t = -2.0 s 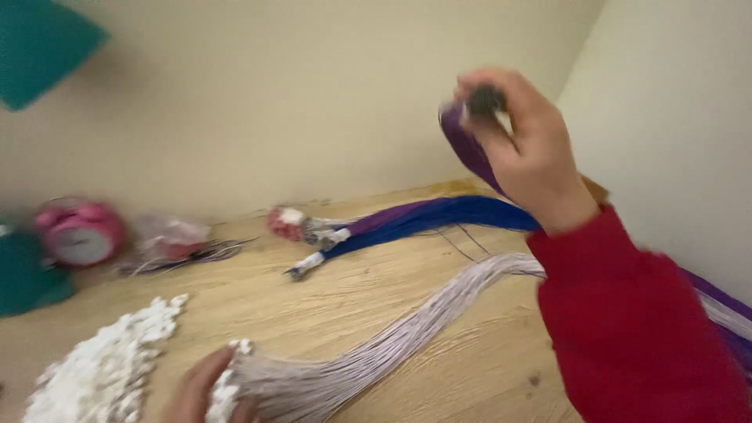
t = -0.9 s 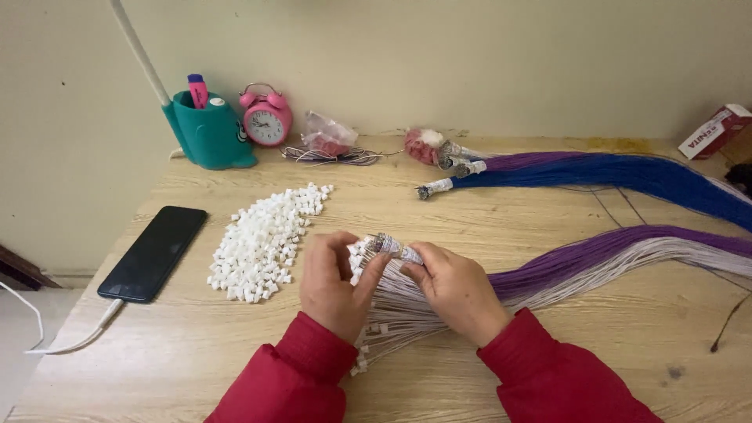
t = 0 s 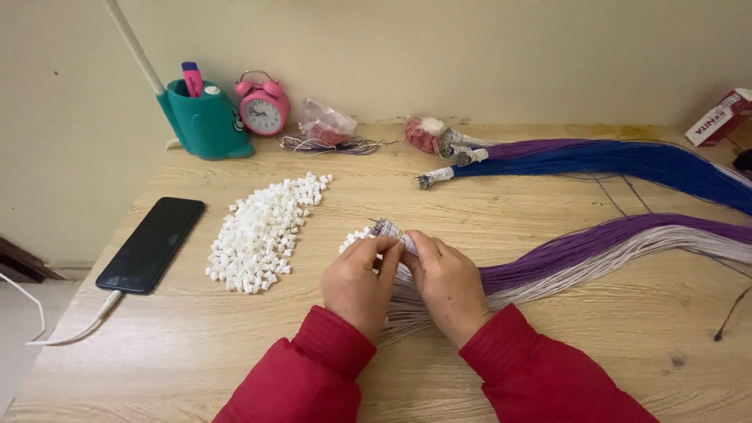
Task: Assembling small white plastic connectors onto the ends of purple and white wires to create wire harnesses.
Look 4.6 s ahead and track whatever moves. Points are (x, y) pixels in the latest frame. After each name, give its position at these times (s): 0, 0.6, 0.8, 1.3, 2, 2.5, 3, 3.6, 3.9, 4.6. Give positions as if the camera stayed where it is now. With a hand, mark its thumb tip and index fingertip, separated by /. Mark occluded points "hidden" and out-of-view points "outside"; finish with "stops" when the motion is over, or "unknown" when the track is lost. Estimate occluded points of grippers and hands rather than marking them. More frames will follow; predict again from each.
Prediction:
thin rubber band: (397, 240) (399, 240) (400, 240) (401, 241) (400, 246) hidden hidden hidden hidden (380, 233)
left hand: (395, 246)/(395, 244) (391, 247)/(385, 249) (392, 248)/(387, 252) (394, 252)/(394, 257) (404, 257)/(399, 246) (397, 250)/(393, 259) (379, 233)/(382, 229) (378, 230)/(387, 226) (363, 230)/(375, 230) (360, 221)/(369, 223)

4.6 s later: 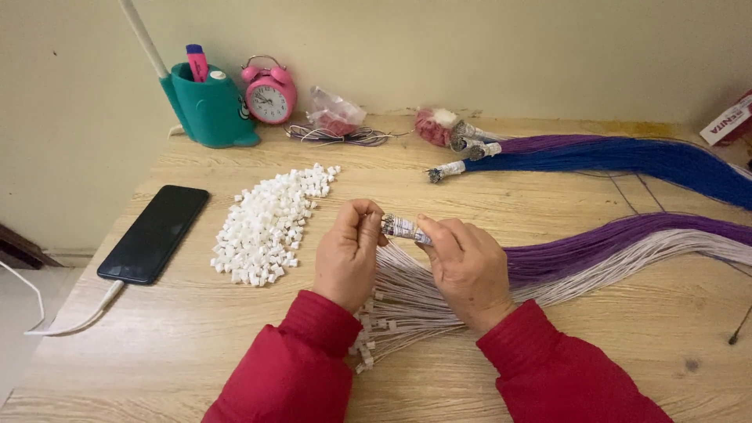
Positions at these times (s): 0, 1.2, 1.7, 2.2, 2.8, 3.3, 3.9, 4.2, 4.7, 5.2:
white printed paper wrapper: (405, 229) (438, 243) (438, 222) (422, 234) (450, 231) (430, 225) (451, 227) (457, 209) (430, 242) (472, 202)
thin rubber band: (394, 228) (400, 239) (423, 253) (405, 236) (383, 214) (443, 241) (383, 210) (433, 244) (410, 218) hidden
left hand: (373, 215)/(382, 217) (384, 230)/(392, 234) (417, 259)/(417, 250) (416, 266)/(424, 221) (383, 241)/(395, 196) (429, 288)/(445, 252) (382, 237)/(393, 192) (409, 277)/(414, 256) (391, 255)/(398, 204) (379, 240)/(387, 211)
right hand: (420, 239)/(421, 221) (436, 252)/(428, 232) (437, 233)/(433, 213) (429, 237)/(426, 224) (448, 235)/(442, 216) (438, 239)/(434, 214) (451, 237)/(443, 217) (461, 220)/(451, 207) (431, 249)/(424, 229) (469, 217)/(467, 197)

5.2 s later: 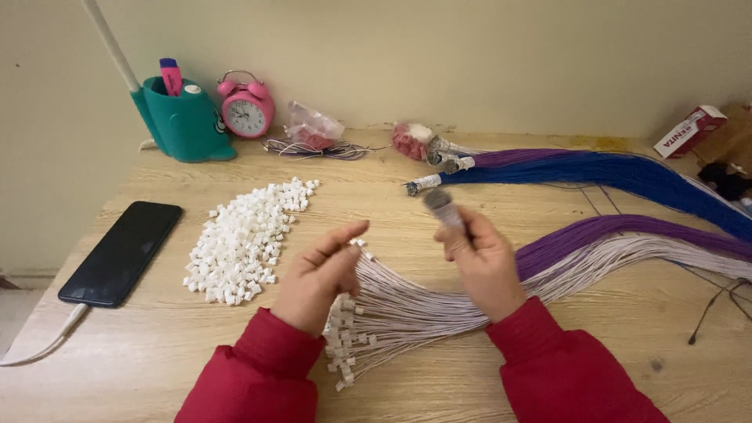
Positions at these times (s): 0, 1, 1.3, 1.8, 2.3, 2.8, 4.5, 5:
purple wire bundle: (557, 241) (534, 229) (534, 229) (537, 227) (557, 228) (571, 233) (547, 252) (562, 263)
white printed paper wrapper: (448, 214) (390, 271) (390, 271) (377, 267) (413, 238) (398, 267) outside hidden
left hand: (357, 254)/(365, 224) (373, 290)/(386, 263) (368, 275)/(379, 262) (345, 254)/(356, 233) (366, 246)/(349, 216) (390, 279)/(397, 255) outside unknown
right hand: (445, 229)/(443, 210) (478, 198)/(477, 200) (590, 115)/(595, 109) (410, 271)/(410, 246) (420, 251)/(423, 236) (430, 262)/(417, 252) (425, 291)/(426, 284) (457, 388)/(443, 364)

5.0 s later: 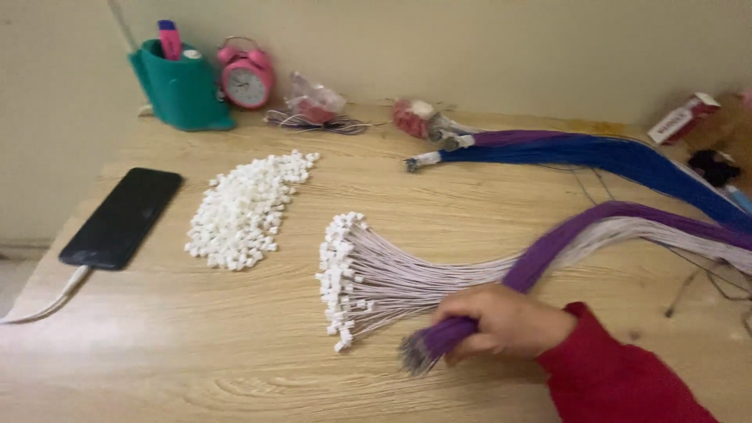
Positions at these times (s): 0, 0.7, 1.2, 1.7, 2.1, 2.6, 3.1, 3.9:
small bunch of purple wires: hidden hidden (457, 331) (465, 297) (401, 226) (394, 206) (406, 198) (397, 219)
right hand: (449, 358)/(436, 335) (507, 298)/(498, 282) (495, 322)/(491, 313) (503, 281)/(492, 276) (399, 230)/(395, 228) (393, 209)/(387, 208) (398, 199)/(391, 204) (391, 224)/(385, 220)

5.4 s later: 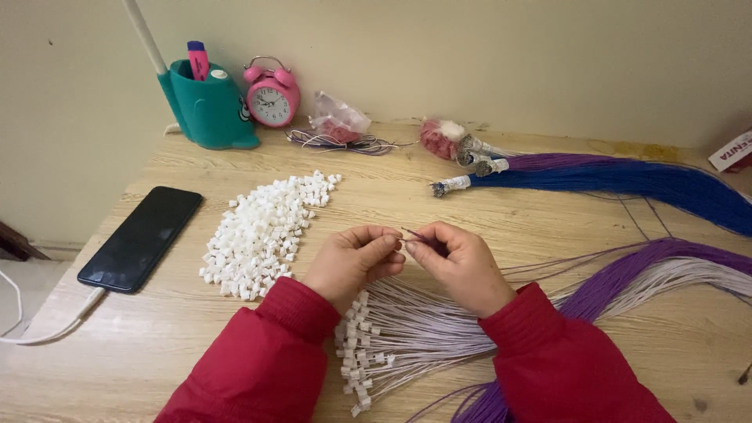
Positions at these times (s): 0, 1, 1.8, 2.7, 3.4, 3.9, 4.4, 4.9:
small bunch of purple wires: (428, 242) (433, 243) (426, 246) (459, 209) (423, 238) stops
white wire with connector: (397, 244) (397, 244) (399, 244) (396, 233) (407, 221) (396, 227) stops
left hand: (395, 238)/(398, 236) (391, 242)/(393, 227) (397, 241)/(397, 226) (377, 269)/(376, 264) (396, 246)/(395, 234) (395, 245)/(399, 242) (387, 239)/(394, 228) (387, 234)/(395, 238)
right hand: (412, 247)/(408, 243) (418, 253)/(415, 257) (411, 249)/(407, 245) (450, 213)/(445, 203) (416, 238)/(410, 260) (412, 250)/(408, 250) (414, 250)/(411, 246) (415, 248)/(412, 244)

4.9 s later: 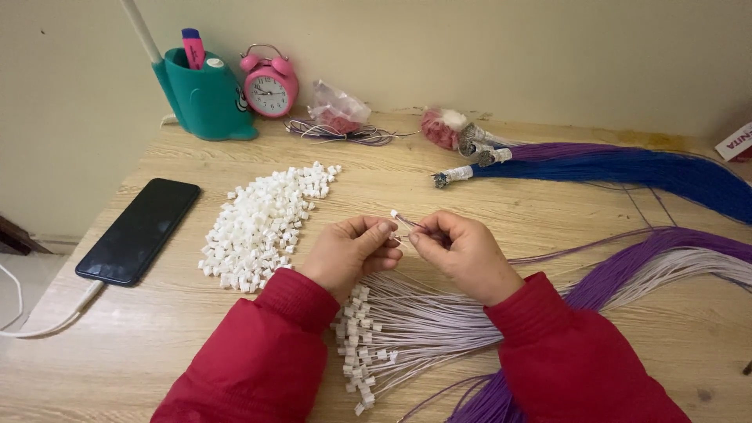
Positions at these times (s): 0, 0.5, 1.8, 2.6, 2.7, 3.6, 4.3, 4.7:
small bunch of purple wires: (427, 233) (426, 235) (424, 242) (438, 208) (437, 209) (403, 249) (422, 239) (423, 242)
white wire with connector: (395, 215) (395, 215) (394, 215) (414, 206) (410, 211) (392, 220) stops
white wire with connector: (392, 236) (394, 237) (394, 240) (407, 211) (402, 225) (381, 245) hidden hidden
white wire with connector: hidden hidden hidden hidden hidden (366, 253) (381, 237) (387, 236)
left hand: (388, 225)/(396, 229) (389, 224)/(394, 231) (393, 225)/(395, 232) (362, 233)/(362, 223) (366, 244)/(364, 235) (363, 258)/(367, 249) (383, 242)/(389, 228) (390, 240)/(388, 225)
right hand: (417, 239)/(413, 235) (414, 242)/(414, 241) (411, 247)/(412, 245) (440, 220)/(432, 212) (441, 220)/(434, 210) (401, 243)/(394, 246) (406, 242)/(404, 239) (405, 242)/(406, 239)

